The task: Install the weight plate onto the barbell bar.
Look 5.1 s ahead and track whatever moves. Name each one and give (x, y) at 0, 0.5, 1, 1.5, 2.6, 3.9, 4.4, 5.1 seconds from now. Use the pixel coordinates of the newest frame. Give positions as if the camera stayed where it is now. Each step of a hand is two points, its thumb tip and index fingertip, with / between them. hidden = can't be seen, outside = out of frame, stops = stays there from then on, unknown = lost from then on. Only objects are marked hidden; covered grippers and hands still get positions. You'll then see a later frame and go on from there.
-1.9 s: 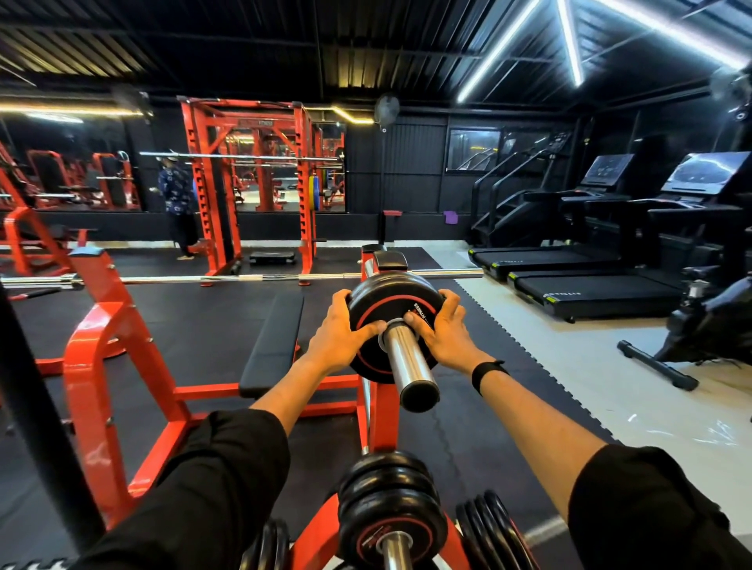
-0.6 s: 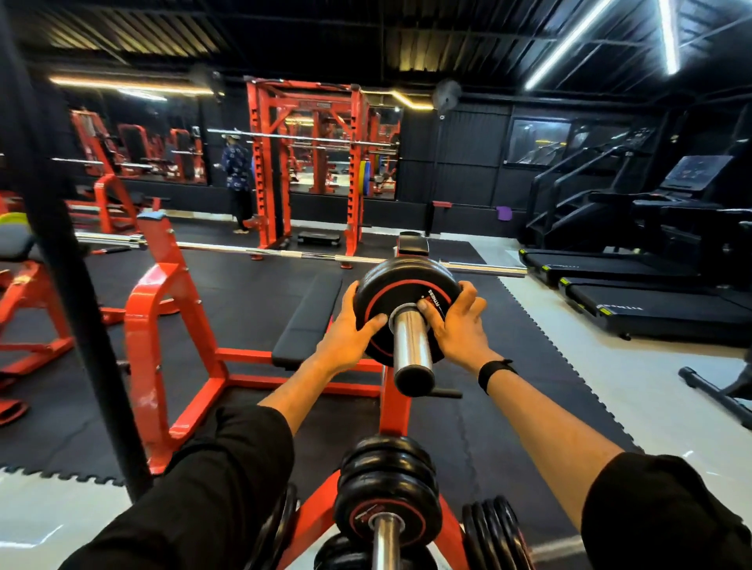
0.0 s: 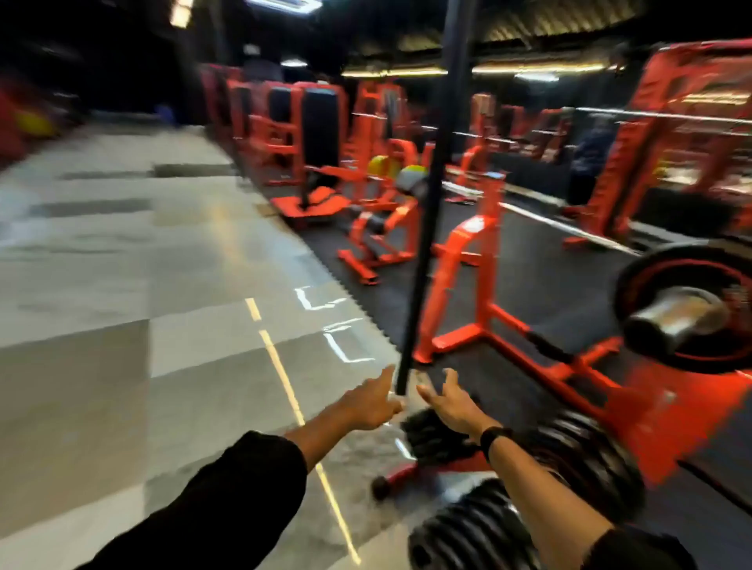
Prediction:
left hand: (392, 401)/(378, 359) outside outside unknown
right hand: (410, 384)/(434, 373) (66, 550)/(122, 503) outside outside outside outside outside outside

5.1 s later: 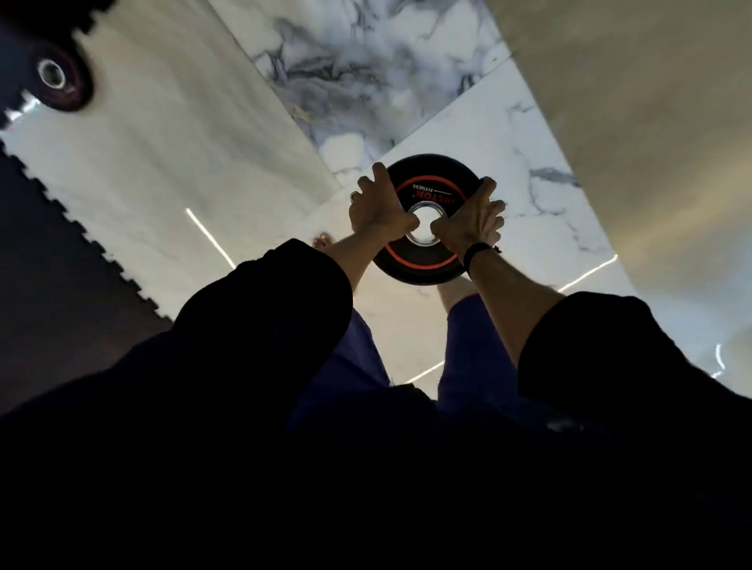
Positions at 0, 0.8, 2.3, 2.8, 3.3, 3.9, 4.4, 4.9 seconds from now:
black weight plate with red ring: (425, 220) (566, 499) outside outside outside outside outside outside
left hand: (411, 225)/(379, 176) (567, 504)/(616, 443) outside outside outside outside outside outside
right hand: (440, 231)/(475, 195) (571, 533)/outside outside outside outside outside outside outside

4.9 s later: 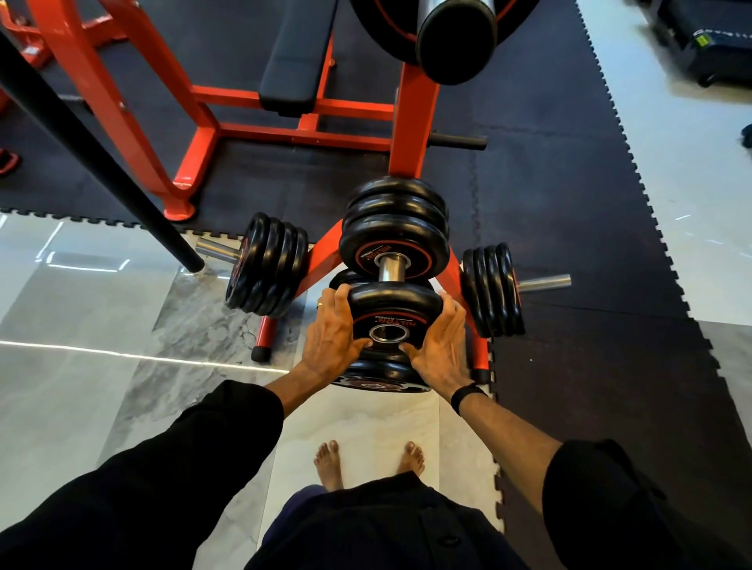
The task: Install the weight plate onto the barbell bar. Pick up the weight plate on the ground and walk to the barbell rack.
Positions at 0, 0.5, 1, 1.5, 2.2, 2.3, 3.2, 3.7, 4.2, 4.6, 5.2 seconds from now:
black weight plate with red ring: (390, 326) (392, 294) (393, 272) (393, 267) (394, 273) (394, 273) hidden hidden hidden hidden hidden
left hand: (367, 341)/(351, 288) (367, 304)/(342, 244) (360, 296)/(352, 219) (389, 276)/(362, 221) (463, 357)/(464, 316) (495, 385)/(499, 346) outside unknown
right hand: (397, 340)/(440, 291) (383, 327)/(451, 266) (404, 324)/(458, 249) (397, 313)/(441, 234) (447, 389)/(506, 340) (488, 412)/(554, 373) outside unknown

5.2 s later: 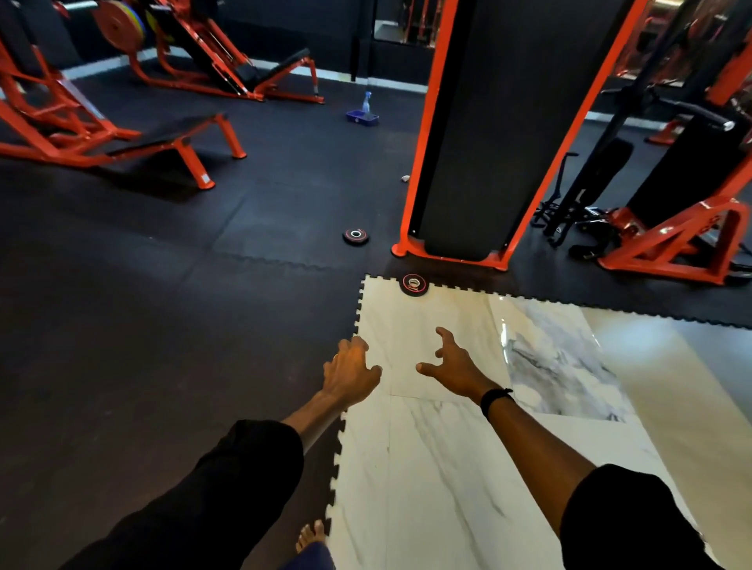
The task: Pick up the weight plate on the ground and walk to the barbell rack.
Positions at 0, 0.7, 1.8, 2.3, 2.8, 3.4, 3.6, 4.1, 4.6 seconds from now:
black weight plate with red ring: (414, 283) (414, 283) (414, 283) (414, 283) (414, 283) (412, 283) (412, 286) (416, 238) (410, 227)
left hand: (380, 363)/(367, 346) (408, 267)/(398, 254) (431, 195)/(419, 196) (422, 183)/(411, 188) (417, 212)/(406, 219) (413, 281)/(401, 287) (412, 284)/(399, 289) (414, 234)/(402, 246) (414, 227)/(413, 246)
right hand: (416, 360)/(438, 325) (439, 271)/(458, 255) (464, 196)/(468, 193) (447, 178)/(447, 177) (430, 200)/(426, 202) (414, 281)/(412, 274) (414, 284)/(411, 275) (417, 235)/(409, 228) (410, 228)/(388, 224)

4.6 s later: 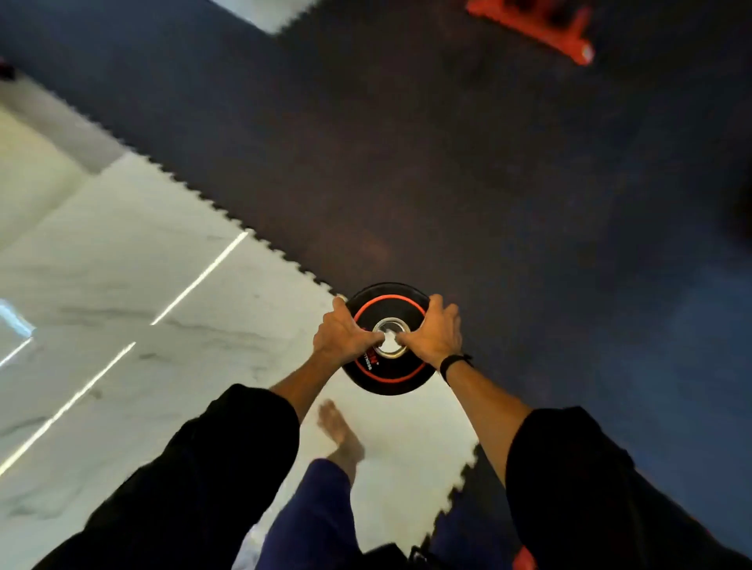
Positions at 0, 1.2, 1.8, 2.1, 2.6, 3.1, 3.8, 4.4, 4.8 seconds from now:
black weight plate with red ring: (390, 338) hidden hidden hidden outside outside outside outside outside

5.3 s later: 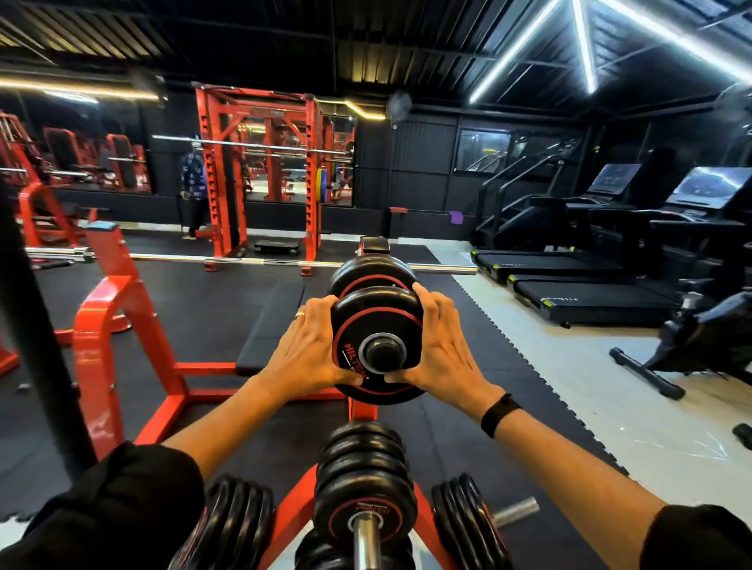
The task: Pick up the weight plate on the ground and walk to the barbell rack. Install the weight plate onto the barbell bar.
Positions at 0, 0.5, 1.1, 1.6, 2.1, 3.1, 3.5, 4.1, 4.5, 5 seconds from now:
black weight plate with red ring: (381, 347) (378, 333) (374, 311) (376, 311) (375, 310) (383, 318) hidden hidden hidden hidden
left hand: (366, 384)/(338, 303) (373, 366)/(344, 273) (360, 336)/(349, 265) (358, 342)/(347, 268) (359, 344)/(344, 271) (623, 412)/(611, 376) outside unknown
right hand: (381, 379)/(415, 286) (376, 350)/(418, 274) (382, 326)/(407, 263) (387, 325)/(406, 269) (386, 324)/(405, 271) (615, 468)/(673, 408) unknown

